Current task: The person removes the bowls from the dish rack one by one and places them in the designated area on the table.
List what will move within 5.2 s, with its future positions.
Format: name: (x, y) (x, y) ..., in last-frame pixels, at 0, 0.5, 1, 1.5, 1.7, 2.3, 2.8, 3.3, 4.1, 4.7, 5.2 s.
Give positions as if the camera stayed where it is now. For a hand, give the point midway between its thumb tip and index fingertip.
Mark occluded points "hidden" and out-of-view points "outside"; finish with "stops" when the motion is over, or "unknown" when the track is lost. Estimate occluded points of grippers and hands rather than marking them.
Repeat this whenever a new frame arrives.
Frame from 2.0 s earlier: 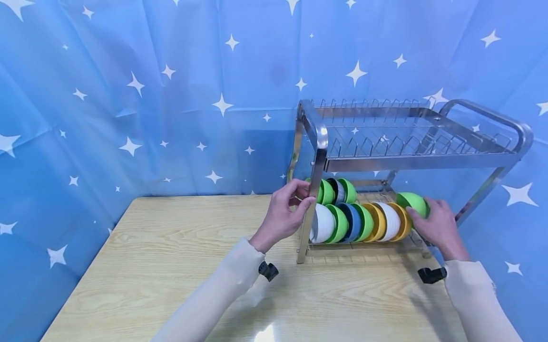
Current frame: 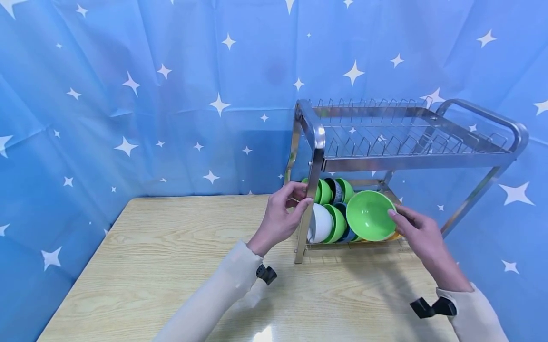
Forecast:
green bowl: (372, 216) (360, 233) (337, 241) (311, 250) (302, 250) (292, 250) (284, 241) (260, 221) (214, 197) (193, 192) (186, 196)
left hand: (319, 195) (318, 195) (303, 202) (296, 243) (301, 268) (288, 280) (283, 270) (261, 247) (224, 214) (205, 204) (198, 207)
right hand: (399, 208) (385, 224) unknown

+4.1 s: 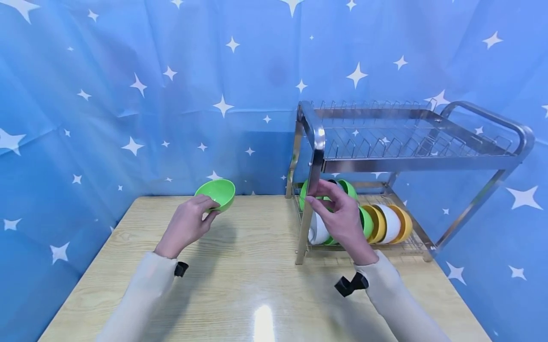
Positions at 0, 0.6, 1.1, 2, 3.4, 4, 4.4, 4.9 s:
green bowl: (216, 196) (196, 191) (189, 195) (185, 202) stops
left hand: (226, 213) (208, 203) (202, 206) (197, 213) (211, 195) (239, 195) (257, 196) (276, 197)

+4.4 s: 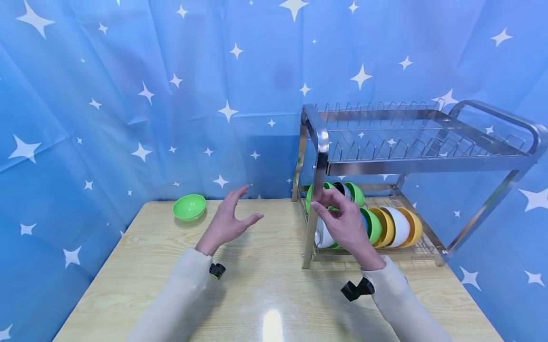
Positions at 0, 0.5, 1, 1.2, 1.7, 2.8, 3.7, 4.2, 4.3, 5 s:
yellow bowl: (414, 227) (414, 227) (414, 227) (414, 227) (414, 227) (414, 227) (414, 227) (408, 224) (408, 224) (410, 209)
left hand: (262, 200) (281, 200) (299, 197) (307, 196) (322, 191) stops
right hand: (321, 202) (321, 202) (332, 204) (341, 202) (370, 194) (420, 203) (426, 221) (425, 219) (425, 218) (429, 208)

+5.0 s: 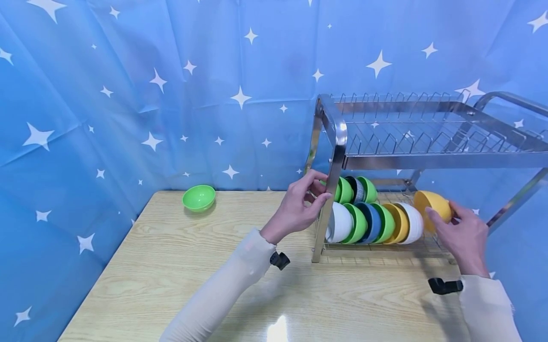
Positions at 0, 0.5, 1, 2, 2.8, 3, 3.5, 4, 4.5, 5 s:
yellow bowl: (432, 208) (430, 195) (403, 197) (374, 211) (352, 239) (344, 242) (323, 242) (318, 246) (313, 241) (294, 216)
left hand: (338, 189) (338, 189) (338, 190) (337, 192) (334, 192) (332, 202) (323, 260) (313, 274) (307, 269) (288, 243)
right hand: (447, 205) (446, 192) (426, 193) (402, 205) (373, 227) (365, 227) (341, 225) (336, 227) (338, 231) (345, 222)

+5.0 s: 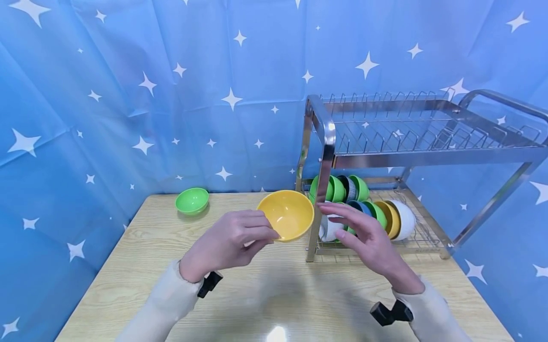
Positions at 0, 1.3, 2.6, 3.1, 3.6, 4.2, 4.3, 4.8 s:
yellow bowl: (285, 216) (238, 193) (229, 200) stops
left hand: (281, 242) (246, 207) (238, 212) (239, 212) (244, 203) (258, 200) (262, 200) (287, 201)
right hand: (337, 220) (329, 193) (327, 195) stops

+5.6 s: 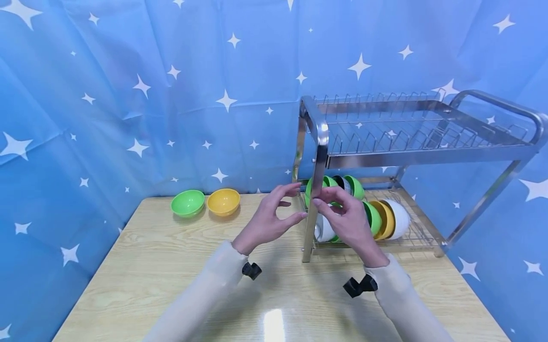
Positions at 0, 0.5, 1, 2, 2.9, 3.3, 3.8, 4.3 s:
left hand: (311, 200) (322, 193) (326, 188) (325, 190) stops
right hand: (323, 199) (344, 198) (378, 192) (406, 209) (409, 212) (407, 213) (409, 213) (415, 209)

